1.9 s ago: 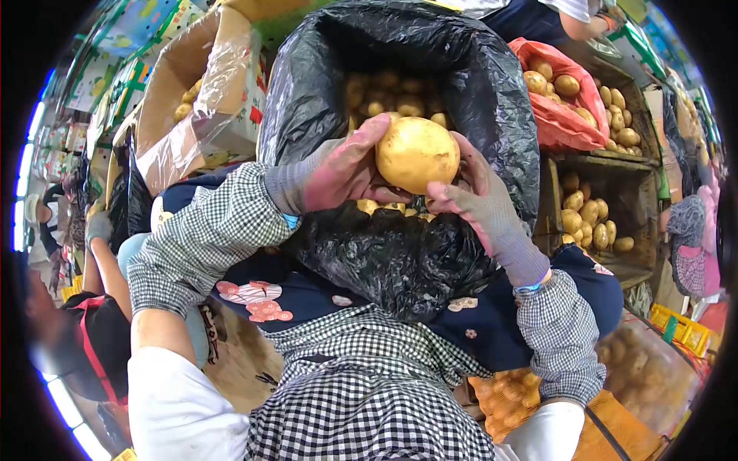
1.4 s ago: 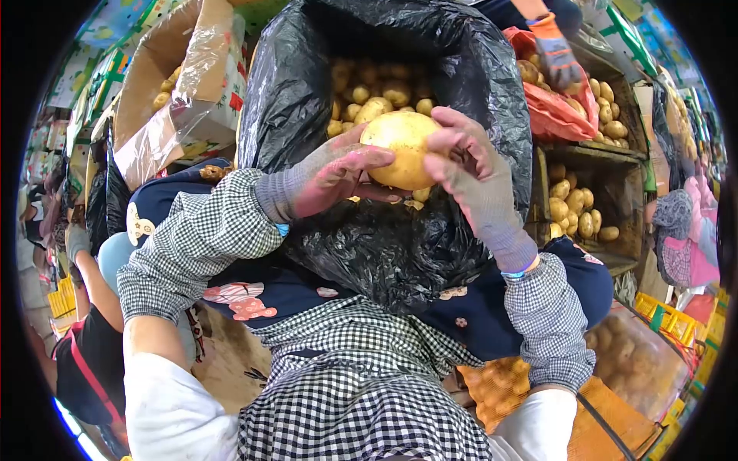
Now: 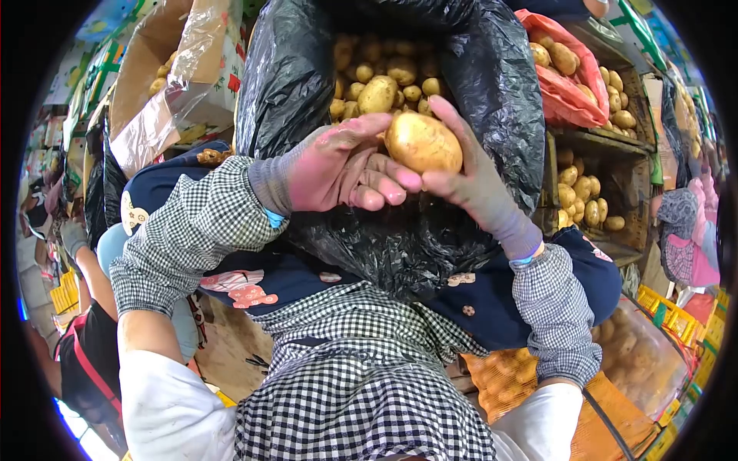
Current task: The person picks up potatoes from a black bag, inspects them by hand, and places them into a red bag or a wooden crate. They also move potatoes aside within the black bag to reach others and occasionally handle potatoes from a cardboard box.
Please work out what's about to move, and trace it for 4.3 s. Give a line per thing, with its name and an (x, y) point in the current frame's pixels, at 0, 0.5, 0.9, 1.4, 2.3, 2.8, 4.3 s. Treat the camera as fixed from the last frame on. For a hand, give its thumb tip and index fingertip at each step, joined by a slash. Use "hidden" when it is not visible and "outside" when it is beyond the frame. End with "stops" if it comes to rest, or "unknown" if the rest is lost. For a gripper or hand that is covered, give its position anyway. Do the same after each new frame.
round yellow potato: (423, 144) (586, 188) hidden hidden hidden hidden hidden
large rough-skinned potato: (377, 95) (382, 91) (424, 94) (419, 120) (442, 142) (436, 150) (591, 57)
left hand: (378, 112)/(419, 169) (392, 94)/(376, 85) (430, 129)/(422, 78) (418, 156)/(423, 69) (411, 188)/(435, 125) (398, 155)/(423, 131) (329, 60)/(358, 66)
right hand: (429, 168)/(434, 106) (602, 183)/(587, 173) (530, 137)/(532, 105) (416, 175)/(443, 90) (441, 159)/(486, 106) (436, 153)/(477, 111) (610, 61)/(602, 61)

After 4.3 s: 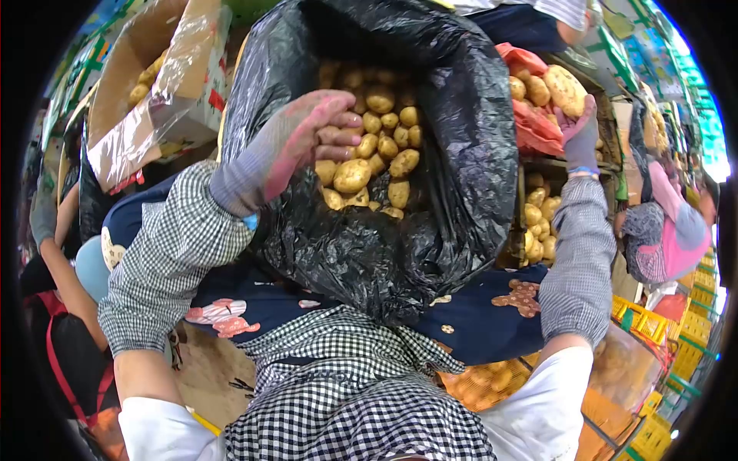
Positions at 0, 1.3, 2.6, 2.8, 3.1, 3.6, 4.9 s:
large rough-skinned potato: (565, 90) (533, 113) stops
oval golden potato: (352, 175) (565, 149) hidden hidden hidden hidden hidden
oval potato with a dark mark: hidden hidden (417, 168) (418, 182) (415, 181) (415, 182) (691, 354)
left hand: (328, 98)/(351, 102) (436, 120)/(435, 103) (406, 204)/(434, 131) (413, 220)/(430, 144) (400, 168)/(418, 143) (398, 208)/(403, 145) (326, 165)/(327, 160)
right hand: (583, 96)/(576, 94) (605, 173)/(585, 146) (431, 215)/(455, 147) (411, 220)/(446, 140) (412, 220)/(440, 144) (419, 226)/(436, 150) (690, 328)/(692, 334)

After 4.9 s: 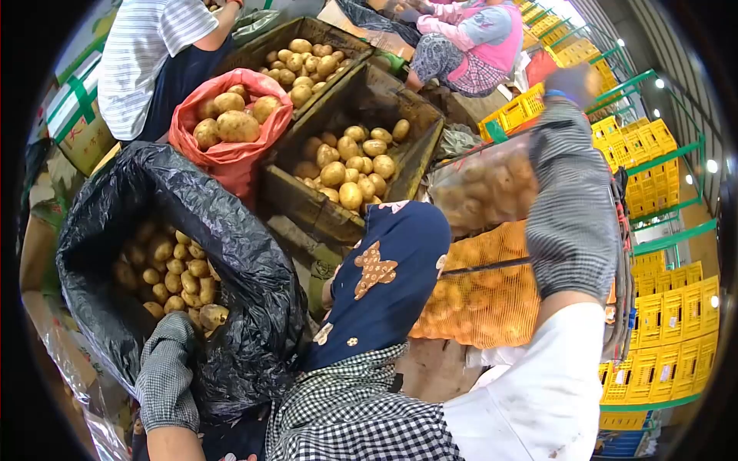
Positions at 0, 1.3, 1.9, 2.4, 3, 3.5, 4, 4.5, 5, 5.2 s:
large oblong potato: hidden (175, 334) (181, 335) (179, 331) (172, 330) (174, 328) (174, 319) (189, 209) (273, 61) hidden
brownish potato: (197, 334) (197, 334) (197, 334) (197, 334) (197, 334) (197, 334) (197, 334) (197, 334) (210, 318) (210, 316)
left hand: (185, 326)/(183, 321) (153, 349)/(153, 318) (159, 341)/(155, 317) (197, 350)/(148, 311) (179, 359)/(144, 309) (187, 358)/(147, 308) (187, 350)/(151, 304) (135, 306)/(141, 285) (215, 322)/(213, 325) (235, 320)/(230, 323)
right hand: (556, 68)/(565, 69) (200, 350)/(164, 294) (202, 353)/(169, 298) (202, 349)/(168, 294) (201, 336)/(161, 295) (201, 346)/(167, 279) (205, 327)/(163, 285) (200, 202)/(187, 196) (271, 55)/(272, 56) (239, 73)/(235, 78)

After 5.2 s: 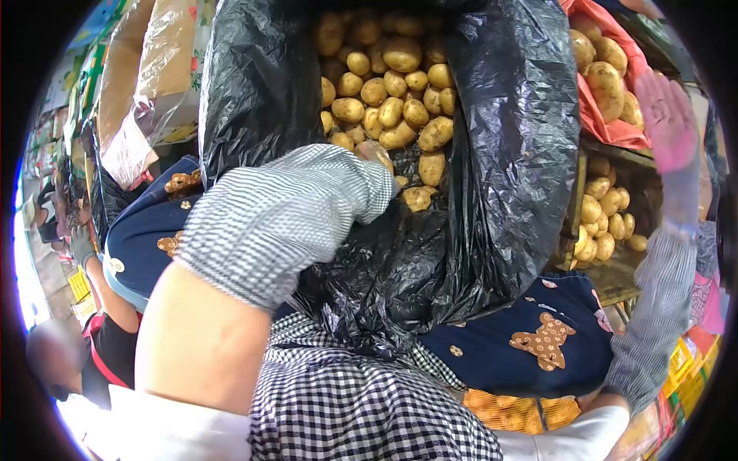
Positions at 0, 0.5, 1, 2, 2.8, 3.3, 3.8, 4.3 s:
left hand: (390, 188)/(381, 180) (397, 182)/(382, 167) (404, 183)/(392, 170) unknown
right hand: (678, 93)/(660, 77) (668, 287)/(638, 216) (672, 284)/(651, 219) (461, 214)/(533, 161) (467, 214)/(535, 165) (498, 203)/(540, 155) (602, 244)/(627, 201) (554, 254)/(575, 208)

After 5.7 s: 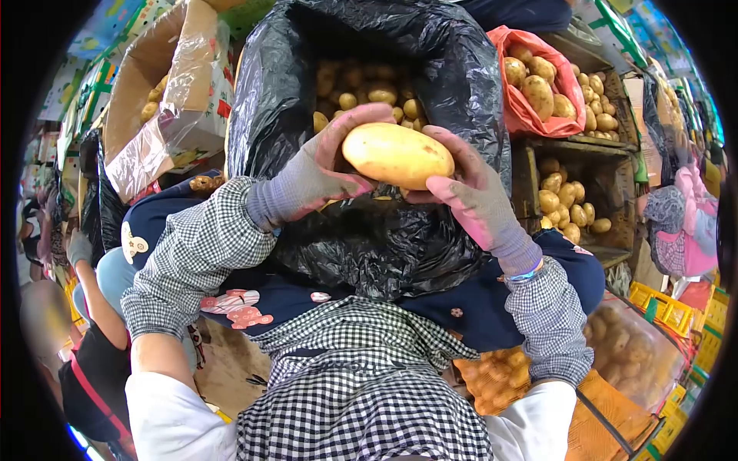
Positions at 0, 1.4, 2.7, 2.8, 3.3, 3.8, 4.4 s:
long yellow potato: (398, 156) (421, 156) (553, 186) hidden hidden hidden hidden
left hand: (381, 193)/(385, 107) (389, 192)/(395, 117) (339, 208)/(340, 194) (342, 204)/(343, 190) (410, 171)/(406, 132) (399, 196)/(405, 120) (406, 189)/(410, 123)
right hand: (438, 175)/(426, 134) (440, 203)/(467, 109) (595, 184)/(580, 171) (589, 173)/(572, 156) (419, 203)/(422, 149) (425, 189)/(426, 135) (432, 191)/(444, 137)

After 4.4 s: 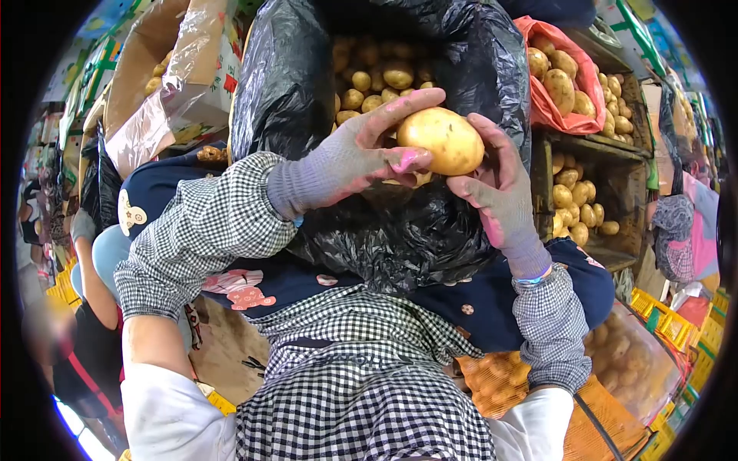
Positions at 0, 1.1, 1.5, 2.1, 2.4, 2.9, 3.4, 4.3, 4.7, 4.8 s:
smooth oval potato: (441, 142) (465, 170) (593, 194) hidden hidden hidden hidden hidden hidden hidden
small round speckled potato: hidden hidden hidden (418, 123) (452, 134) (496, 146) (561, 176) (464, 181) (536, 177) (579, 175)
oblong blotchy potato: hidden hidden hidden hidden hidden hidden hidden (442, 143) (546, 107) (595, 115)
left hand: (430, 173)/(436, 102) (420, 193)/(451, 191) (358, 147)/(357, 137) (411, 150)/(433, 115) (456, 176)/(471, 109) (476, 143)/(484, 105) (395, 133)/(384, 113) (432, 161)/(440, 107) (413, 65)/(418, 64) (415, 97)/(414, 84)
right hand: (456, 178)/(470, 121) (453, 201)/(479, 142) (593, 184)/(595, 179) (526, 148)/(520, 128) (462, 179)/(475, 130) (516, 140)/(504, 117) (587, 147)/(564, 141) (435, 181)/(461, 112) (572, 140)/(530, 105) (619, 144)/(574, 105)

